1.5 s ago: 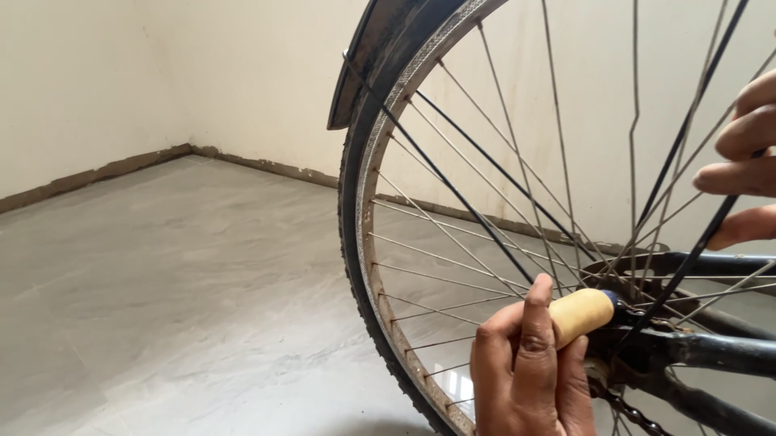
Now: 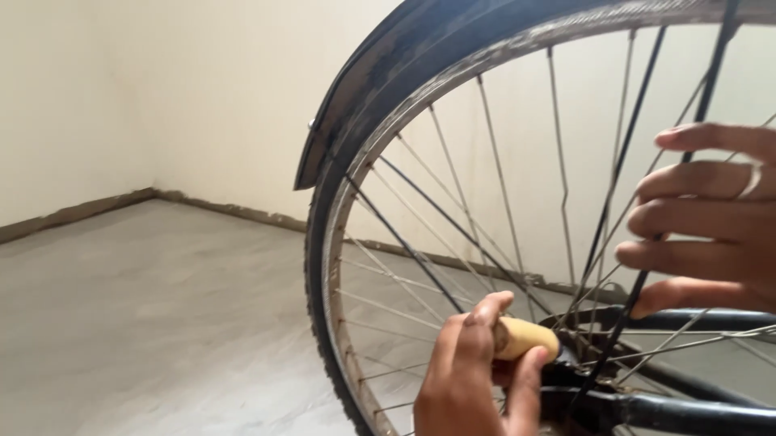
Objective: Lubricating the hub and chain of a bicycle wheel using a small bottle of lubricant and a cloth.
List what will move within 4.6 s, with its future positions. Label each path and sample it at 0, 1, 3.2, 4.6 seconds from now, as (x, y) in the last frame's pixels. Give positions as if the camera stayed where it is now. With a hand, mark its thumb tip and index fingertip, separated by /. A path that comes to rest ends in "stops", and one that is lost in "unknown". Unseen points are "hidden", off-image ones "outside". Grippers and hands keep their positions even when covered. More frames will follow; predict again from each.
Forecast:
small yellow lubricant bottle with blue nozzle: (525, 340) (519, 352) outside outside
left hand: (541, 350)/(509, 297) (528, 358)/(490, 292) outside outside
right hand: (664, 307)/(643, 256) (617, 321)/(605, 262) unknown

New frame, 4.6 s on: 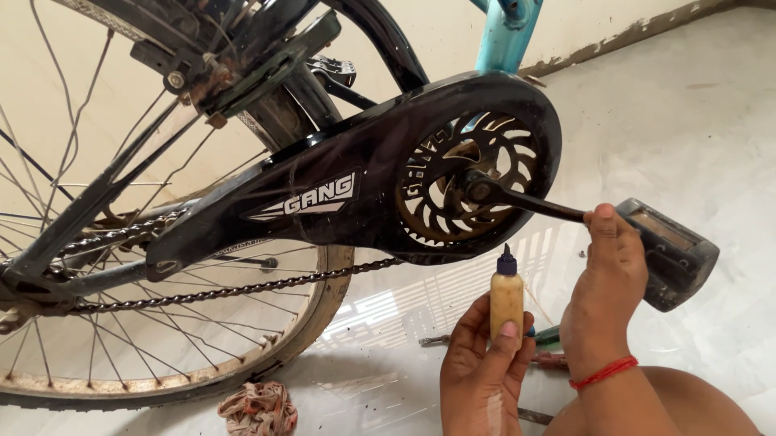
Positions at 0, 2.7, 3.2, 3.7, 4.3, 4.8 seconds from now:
small yellow lubricant bottle with blue nozzle: (507, 303) hidden hidden (166, 298) (36, 303) (22, 296)

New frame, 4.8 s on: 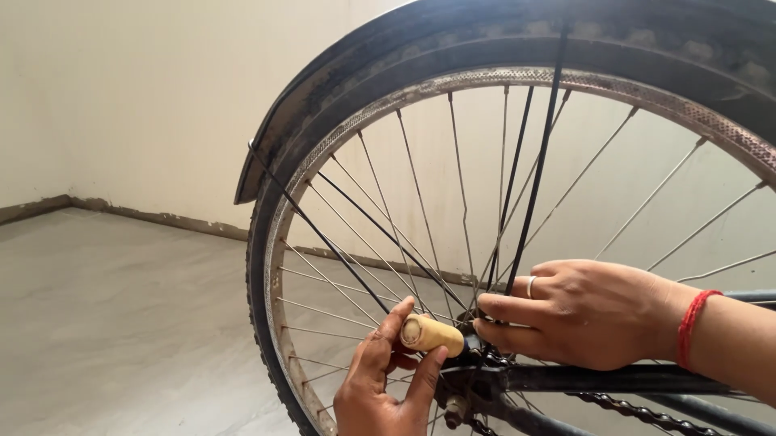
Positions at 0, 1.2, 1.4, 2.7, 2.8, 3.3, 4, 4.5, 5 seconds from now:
small yellow lubricant bottle with blue nozzle: (433, 335) (414, 335) (413, 335) (412, 336) (413, 336) (421, 336) (423, 338) (432, 341) (430, 341)
left hand: (446, 347)/(408, 296) (424, 344)/(390, 294) (422, 342)/(389, 295) (426, 341)/(392, 298) (426, 341)/(393, 299) (425, 347)/(396, 305) (435, 345)/(402, 298) (441, 351)/(412, 306) (439, 355)/(413, 312)

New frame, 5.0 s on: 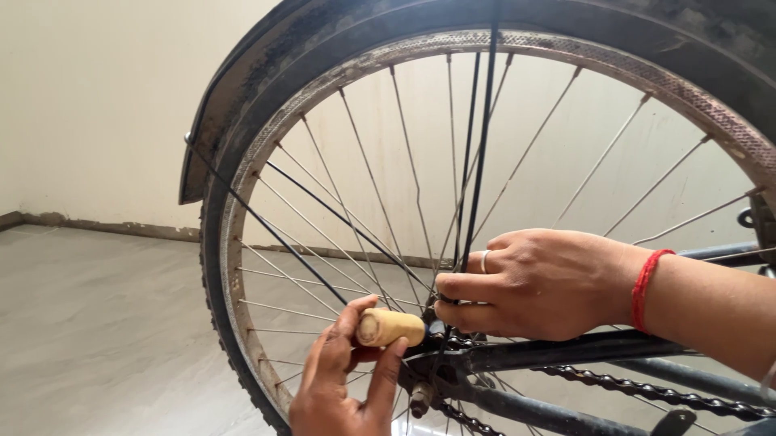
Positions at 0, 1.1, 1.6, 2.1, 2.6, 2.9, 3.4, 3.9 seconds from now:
small yellow lubricant bottle with blue nozzle: (392, 328) (389, 330) (369, 330) (382, 331) (380, 335) (386, 338) (380, 340) (365, 336)
left hand: (401, 342)/(373, 300) (395, 338)/(358, 295) (374, 338)/(339, 297) (381, 336)/(346, 298) (383, 342)/(349, 303) (386, 347)/(351, 302) (382, 350)/(350, 304) (369, 346)/(337, 313)

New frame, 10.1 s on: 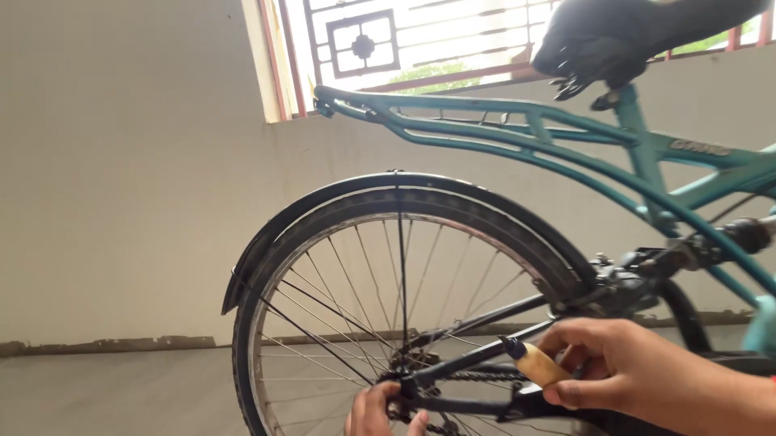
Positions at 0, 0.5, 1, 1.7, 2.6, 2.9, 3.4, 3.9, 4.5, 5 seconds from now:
small yellow lubricant bottle with blue nozzle: (542, 368) (461, 341) (460, 335) (442, 344) (432, 363) (432, 363) (426, 353) (428, 356) stops
left hand: (424, 414)/(392, 382) (415, 276)/(390, 255) (412, 267)/(407, 274) (412, 266)/(409, 271) (341, 352)/(314, 342) (351, 365)/(304, 359) (356, 383)/(303, 361) (359, 382)/(307, 363) stops
right hand: (541, 395)/(534, 369) (462, 356)/(455, 339) (465, 347)/(454, 332) (443, 358)/(432, 341) (434, 375)/(428, 360) (432, 374)/(424, 358) (429, 367)/(421, 346) (426, 368)/(422, 345) (429, 371)/(421, 352) (433, 373)/(419, 353)

